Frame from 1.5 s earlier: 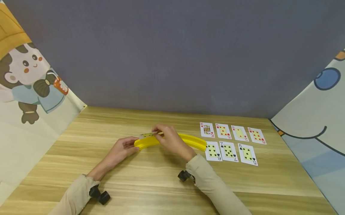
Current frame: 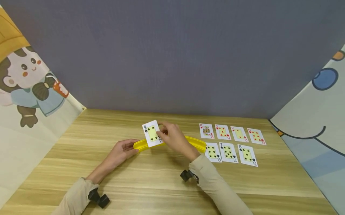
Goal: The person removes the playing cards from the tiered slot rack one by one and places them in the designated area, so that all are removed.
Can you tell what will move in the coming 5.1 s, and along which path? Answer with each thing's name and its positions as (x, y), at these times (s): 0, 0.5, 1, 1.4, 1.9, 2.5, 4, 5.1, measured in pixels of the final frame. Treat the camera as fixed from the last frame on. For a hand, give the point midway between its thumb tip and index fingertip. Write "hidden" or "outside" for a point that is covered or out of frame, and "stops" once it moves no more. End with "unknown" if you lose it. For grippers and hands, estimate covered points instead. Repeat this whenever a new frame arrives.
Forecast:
four of spades playing card: (153, 133) (157, 125) (168, 128) (180, 131) (197, 135) (225, 131) (265, 148) (265, 156)
right hand: (157, 129) (159, 125) (171, 130) (183, 133) (202, 137) (232, 133) (271, 148) (269, 156)

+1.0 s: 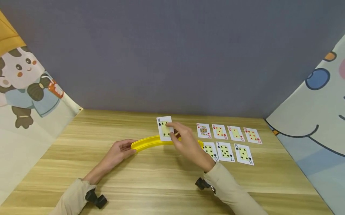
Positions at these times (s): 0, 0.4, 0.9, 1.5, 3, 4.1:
four of spades playing card: (165, 128) (177, 131) (194, 135) (221, 130) (260, 146) (261, 155)
right hand: (168, 130) (181, 133) (199, 136) (228, 132) (266, 146) (265, 155)

